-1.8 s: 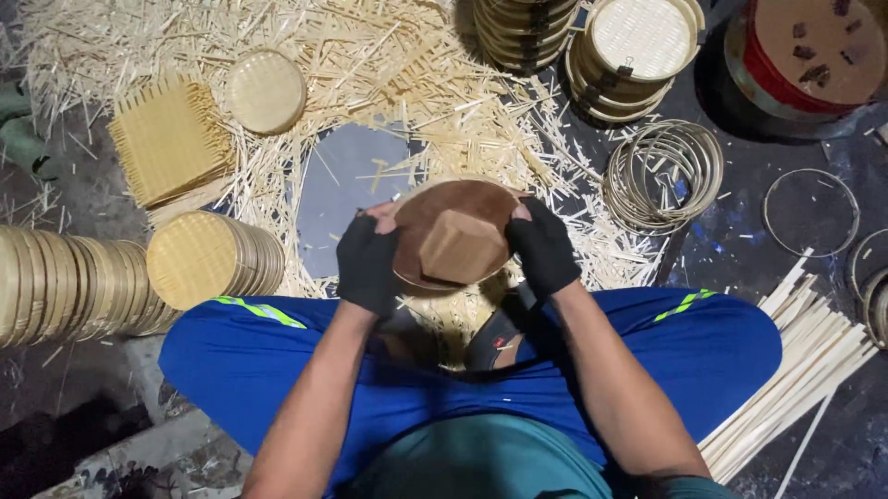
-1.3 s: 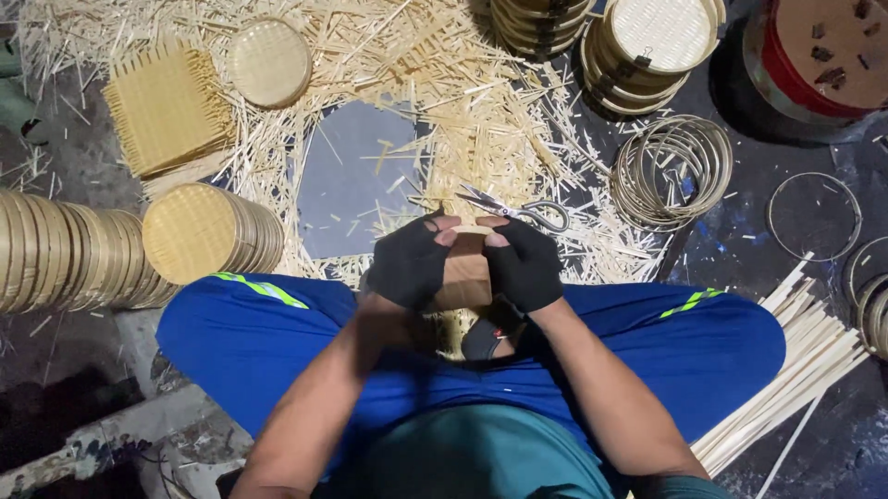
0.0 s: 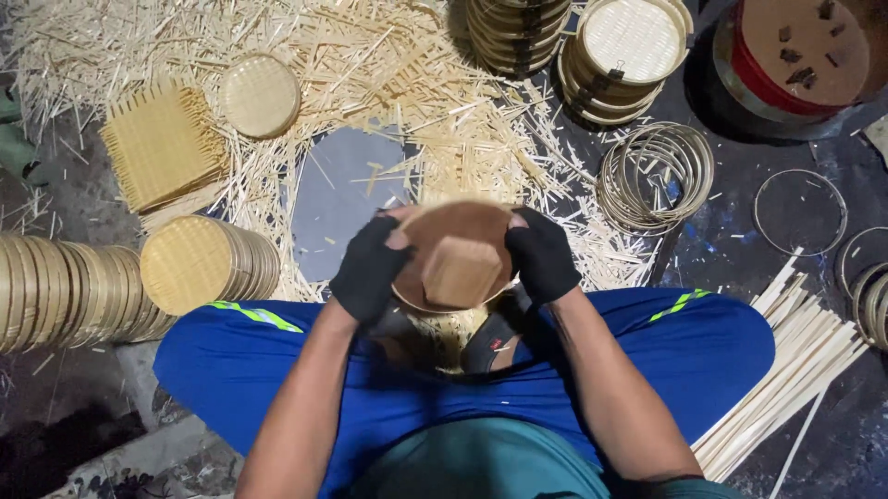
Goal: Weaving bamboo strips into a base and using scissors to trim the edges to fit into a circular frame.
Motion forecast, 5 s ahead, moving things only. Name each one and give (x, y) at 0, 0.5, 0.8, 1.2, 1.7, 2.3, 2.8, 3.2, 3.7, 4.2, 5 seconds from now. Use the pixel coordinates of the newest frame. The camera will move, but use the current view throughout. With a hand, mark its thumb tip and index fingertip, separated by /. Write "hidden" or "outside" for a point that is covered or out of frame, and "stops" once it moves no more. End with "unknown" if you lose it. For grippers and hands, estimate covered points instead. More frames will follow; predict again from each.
round woven bamboo tray: (455, 252) (459, 264) (452, 247) (458, 257) (447, 220) (482, 213) (459, 237) (479, 265) (483, 268) (483, 266) (460, 225)
brown wooden disc mold with block handle: (455, 258) (459, 278) (454, 250) (461, 270) (456, 233) (486, 227) (466, 244) (484, 268) (490, 268) (489, 267) (569, 233)
left hand: (404, 230)/(411, 209) (440, 241)/(448, 235) (386, 220)/(393, 216) (435, 239)/(443, 224) (428, 237)/(427, 220) (455, 239)/(460, 230) (444, 233)/(449, 220) (483, 287)/(482, 262) (480, 241)/(482, 240) (475, 237)/(478, 235) (392, 209)/(418, 201)
right hand: (513, 227)/(504, 227) (479, 244)/(471, 233) (508, 221)/(505, 235) (497, 236)/(490, 224) (502, 223)/(504, 229) (469, 260)/(499, 214) (463, 280)/(462, 239) (467, 289)/(507, 239) (469, 291)/(501, 257) (469, 292)/(500, 262) (531, 213)/(532, 219)

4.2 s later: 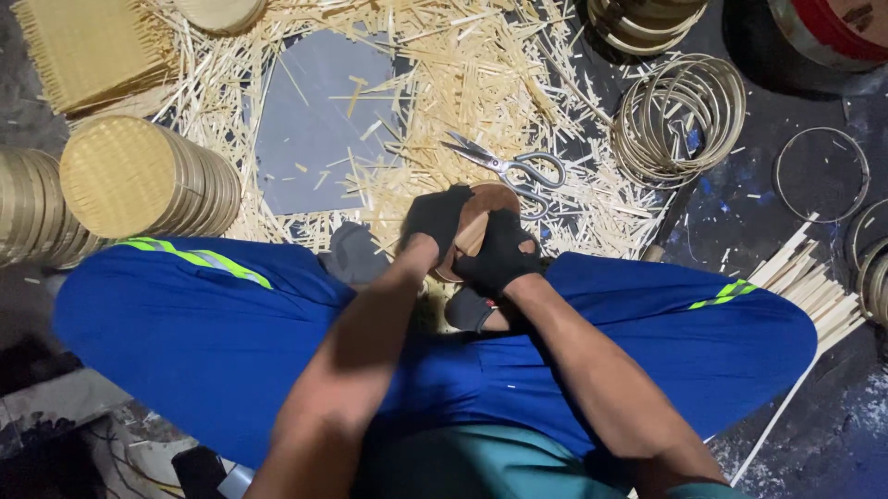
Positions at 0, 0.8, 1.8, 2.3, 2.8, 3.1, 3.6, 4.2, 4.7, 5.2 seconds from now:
round woven bamboo tray: (469, 226) (447, 180) (418, 135) (106, 191) (136, 203) (143, 207) (129, 200) (122, 202) (112, 224) (112, 224)
brown wooden disc mold with block handle: (479, 229) (569, 195) (540, 229) (553, 201) (546, 197) (549, 198) (551, 201) (555, 220) (427, 222) (345, 153)
left hand: (465, 195)/(468, 193) (373, 158)/(402, 151) (318, 162)/(313, 134) (88, 262)/(64, 267) (140, 272)/(130, 274) (153, 273)/(144, 275) (142, 272)/(126, 271) (128, 245)/(128, 241) (173, 112)/(158, 123) (138, 86)/(145, 116)
right hand: (457, 256)/(491, 223) (529, 170)/(528, 177) (520, 178)/(513, 178) (494, 209)/(504, 200) (492, 212)/(503, 203) (493, 215)/(504, 205) (489, 218)/(500, 207) (515, 230)/(529, 214) (423, 266)/(460, 254) (384, 162)/(394, 154)

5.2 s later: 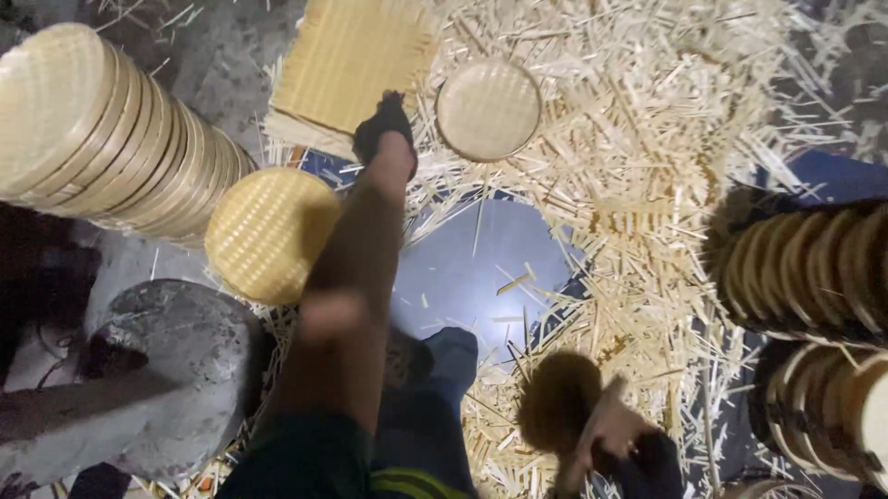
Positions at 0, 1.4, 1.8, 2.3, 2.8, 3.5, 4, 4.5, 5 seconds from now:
brown wooden disc mold with block handle: (597, 437) (489, 313) (489, 313) hidden hidden hidden hidden hidden hidden
square woven bamboo mat with long fringe: (354, 67) (593, 292) (572, 308) (525, 298) (526, 285) (509, 310) (496, 312) stops
square woven bamboo mat: (354, 69) (591, 299) (581, 309) (776, 259) (648, 224) stops
left hand: (406, 123)/(383, 142) (573, 337)/(566, 323) (565, 323)/(559, 305) (499, 346)/(499, 340) (482, 382)/(484, 372) (460, 319)/(450, 312) (472, 326)/(460, 320) (447, 332)/(435, 328) (448, 325)/(433, 327)
right hand: (592, 423)/(594, 400) (577, 328)/(592, 310) (575, 350)/(583, 321) (813, 326)/(821, 317) (565, 328)/(568, 333) (570, 328)/(570, 324) (563, 327)/(560, 325) (554, 328)/(557, 334) (555, 331)/(558, 335)

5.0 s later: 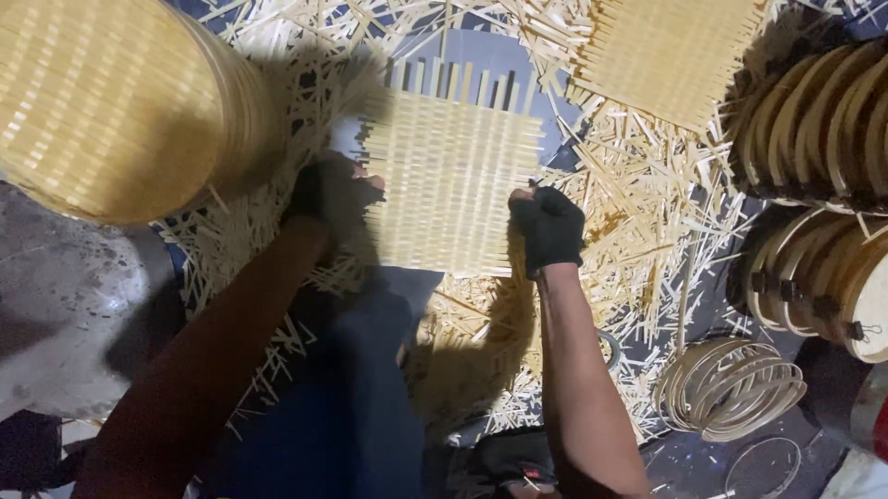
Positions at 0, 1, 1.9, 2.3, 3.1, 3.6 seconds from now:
square woven bamboo mat with long fringe: (448, 177) (477, 164) (518, 165) stops
thin bamboo hoop: hidden hidden hidden hidden (775, 445) (606, 192)
left hand: (380, 182)/(362, 183) (477, 214)/(475, 151) (473, 234)/(492, 168) (620, 259)/(661, 213) (561, 221)/(577, 182) (476, 193)/(484, 176)
right hand: (515, 198)/(519, 204) (480, 240)/(477, 258) (465, 239)/(496, 188) (508, 279)/(542, 246) (775, 445)/(761, 452) (649, 269)/(641, 256)

